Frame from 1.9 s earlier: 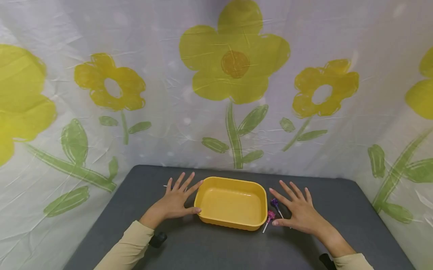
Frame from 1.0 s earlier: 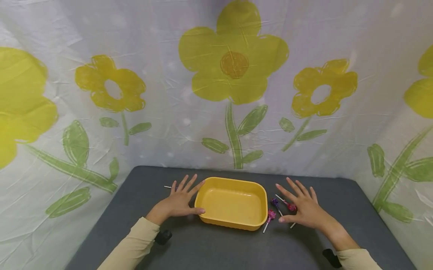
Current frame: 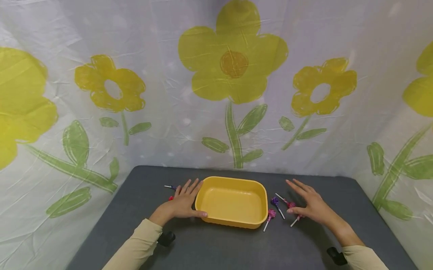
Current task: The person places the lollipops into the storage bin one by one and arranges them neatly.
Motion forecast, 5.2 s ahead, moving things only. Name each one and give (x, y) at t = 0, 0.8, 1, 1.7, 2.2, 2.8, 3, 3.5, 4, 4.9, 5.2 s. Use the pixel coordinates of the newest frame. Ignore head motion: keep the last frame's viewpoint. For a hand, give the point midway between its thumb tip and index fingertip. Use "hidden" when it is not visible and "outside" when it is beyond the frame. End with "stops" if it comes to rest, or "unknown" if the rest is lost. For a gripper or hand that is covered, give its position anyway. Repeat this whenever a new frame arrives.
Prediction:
pink lollipop: (270, 218) (270, 218) (270, 218) (270, 218) (270, 218) (270, 218) (270, 218) (270, 218) (270, 216) (276, 210) (278, 206)
right hand: (282, 195) (273, 202) (272, 204) (269, 208) (267, 209) (265, 212) (265, 212) (266, 212) (267, 210) (272, 204) (274, 200)

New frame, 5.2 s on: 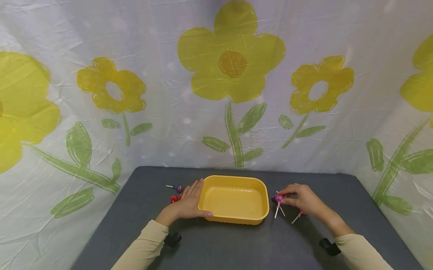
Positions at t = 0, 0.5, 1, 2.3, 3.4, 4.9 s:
pink lollipop: (279, 203) (277, 198) (272, 193) (256, 183) (236, 179) (224, 181)
right hand: (275, 198) (273, 192) (269, 187) (250, 177) (232, 173) (221, 176)

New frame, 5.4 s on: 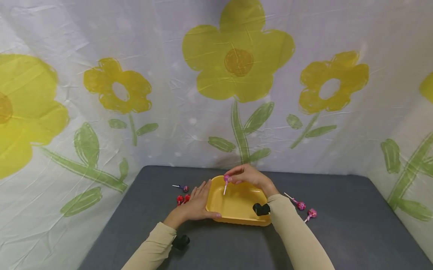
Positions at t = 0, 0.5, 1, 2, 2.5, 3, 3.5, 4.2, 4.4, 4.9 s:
pink lollipop: (226, 183) (224, 186) (221, 188) (218, 191) (218, 193) (217, 196) stops
right hand: (223, 178) (221, 180) (218, 182) (215, 186) (214, 188) (213, 191) stops

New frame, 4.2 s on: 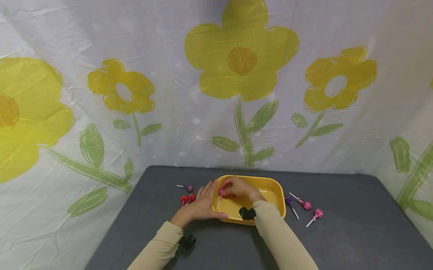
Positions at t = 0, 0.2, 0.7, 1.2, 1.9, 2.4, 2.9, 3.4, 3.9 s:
right hand: (217, 192) (217, 192) (217, 192) (216, 191) (217, 186) (224, 181) (234, 181) (252, 182) (271, 182)

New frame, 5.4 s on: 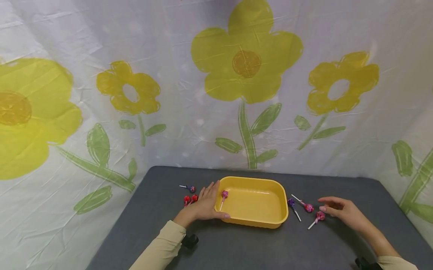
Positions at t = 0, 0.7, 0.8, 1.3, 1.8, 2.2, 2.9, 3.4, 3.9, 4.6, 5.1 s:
pink lollipop: (318, 219) (318, 219) (318, 219) (317, 218) (317, 217) (316, 217) (317, 217) (317, 211) (315, 204) (305, 194) (298, 190)
right hand: (315, 203) (316, 211) (316, 211) (314, 213) (314, 212) (314, 212) (314, 211) (314, 206) (310, 198) (300, 188) (293, 183)

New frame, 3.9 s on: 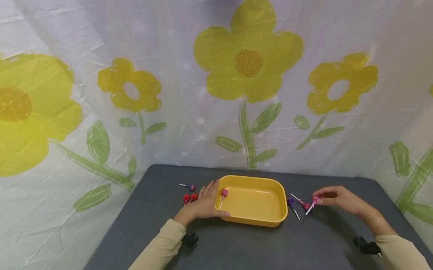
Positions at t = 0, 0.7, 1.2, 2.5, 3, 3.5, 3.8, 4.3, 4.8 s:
pink lollipop: (314, 203) (304, 193) (297, 189) (269, 175) (260, 177) (252, 180) (246, 184) (240, 187) (235, 190)
right hand: (309, 198) (299, 187) (292, 183) (264, 171) (255, 173) (247, 176) (242, 180) (236, 184) (231, 186)

